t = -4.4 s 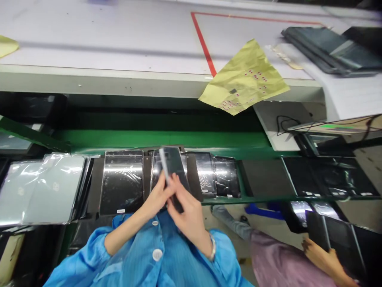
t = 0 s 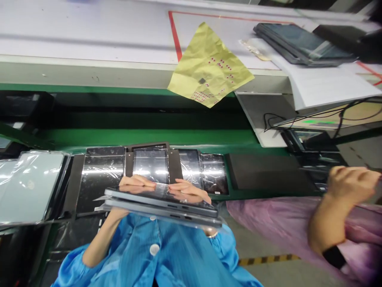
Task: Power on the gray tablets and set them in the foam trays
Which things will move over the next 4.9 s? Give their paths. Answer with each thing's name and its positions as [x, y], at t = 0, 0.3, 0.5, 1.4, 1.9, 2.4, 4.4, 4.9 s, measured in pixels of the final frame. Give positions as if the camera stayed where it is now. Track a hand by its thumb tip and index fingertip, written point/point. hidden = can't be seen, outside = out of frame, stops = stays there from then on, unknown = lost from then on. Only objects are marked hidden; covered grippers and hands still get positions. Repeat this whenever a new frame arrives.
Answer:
gray dual-camera tablet: [161, 199] [163, 204] [179, 202] [145, 200] [148, 202] [154, 205] [191, 202] [158, 198]
gray dual-camera tablet: [161, 212] [165, 219] [180, 214] [144, 209] [148, 212] [153, 215] [193, 219] [196, 197]
left hand: [141, 193]/[149, 188] [132, 200]/[143, 188] [143, 198]/[153, 192] [115, 184]/[115, 187] [116, 193]/[117, 191] [111, 211]/[115, 198] [124, 211]/[117, 200] [141, 170]/[141, 166]
right hand: [183, 198]/[181, 192] [190, 200]/[180, 194] [206, 236]/[213, 186] [194, 225]/[207, 243] [195, 227]/[201, 230] [200, 215]/[200, 222] [211, 187]/[188, 184] unknown

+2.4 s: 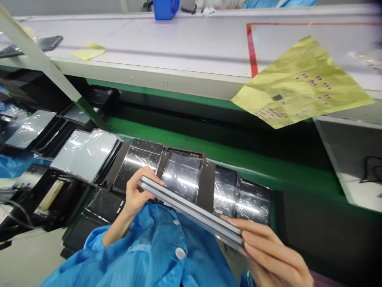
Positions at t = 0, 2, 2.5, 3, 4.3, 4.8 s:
gray dual-camera tablet: [191, 206] [232, 221] [196, 202] [199, 183] [185, 186] [168, 187]
gray dual-camera tablet: [189, 214] [232, 240] [239, 220] [254, 199] [210, 198] [203, 197]
left hand: [156, 193]/[157, 184] [169, 197]/[164, 186] [184, 169]/[182, 166] [174, 170]/[165, 145] [168, 175]/[157, 157] [162, 173]/[152, 156]
right hand: [240, 241]/[243, 248] [258, 217]/[223, 203] unknown

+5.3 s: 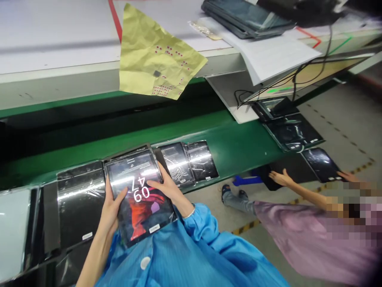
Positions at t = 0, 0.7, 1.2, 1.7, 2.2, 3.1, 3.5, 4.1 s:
gray dual-camera tablet: [140, 197] [190, 169] [177, 169] [173, 173] stops
gray dual-camera tablet: [162, 187] [194, 170] hidden hidden hidden hidden hidden hidden
gray triple-camera tablet: [82, 204] [82, 204] [82, 204] [82, 204] [34, 245] [159, 201] stops
left hand: [128, 185]/[110, 173] [99, 190]/[97, 181] [84, 207]/[55, 207] [105, 198]/[83, 189] outside [133, 221]/[138, 226] [132, 232]/[138, 231] [131, 231]/[139, 230]
right hand: [146, 182]/[150, 159] [194, 162]/[195, 155] [180, 160]/[181, 155] [144, 195]/[151, 169] [149, 187]/[150, 169] [173, 197]/[176, 186] [175, 201]/[178, 190] [175, 203]/[177, 193]

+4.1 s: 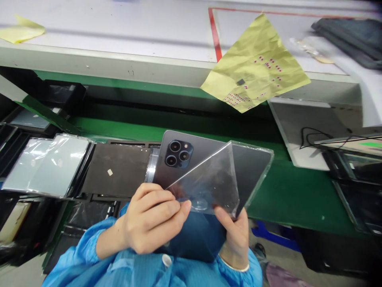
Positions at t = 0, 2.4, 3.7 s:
gray triple-camera tablet: [207, 195] [164, 201] [168, 206]
left hand: [183, 204]/[187, 208] [125, 181]/[118, 145] [160, 202]/[127, 192]
right hand: [211, 205]/[213, 198] [207, 224]/[213, 212] [209, 207]/[203, 202]

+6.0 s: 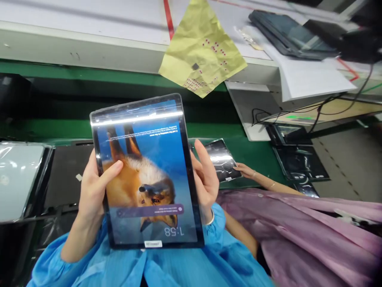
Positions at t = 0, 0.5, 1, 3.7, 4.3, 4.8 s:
right hand: [191, 169]/[198, 141] [190, 158]/[185, 125] [191, 157]/[186, 125] [203, 169]/[207, 165] [206, 163]/[210, 162] [203, 162]/[207, 160]

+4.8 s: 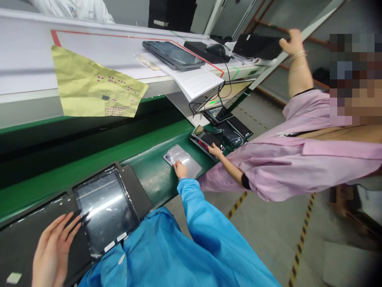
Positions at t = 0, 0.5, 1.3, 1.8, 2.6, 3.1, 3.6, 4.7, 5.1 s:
gray triple-camera tablet: [182, 163] [182, 164] [188, 172] [180, 176] [155, 190] stops
gray single-camera tablet: [106, 212] [106, 212] [106, 212] [106, 212] [108, 214] [72, 261] [100, 240] [112, 243] [125, 217]
left hand: [70, 218]/[65, 219] [58, 226]/[57, 227] [69, 233]/[69, 227] [98, 226]/[82, 217] [115, 219]/[92, 211] unknown
right hand: [172, 167]/[175, 164] [180, 187]/[183, 177] [204, 178]/[202, 181] unknown

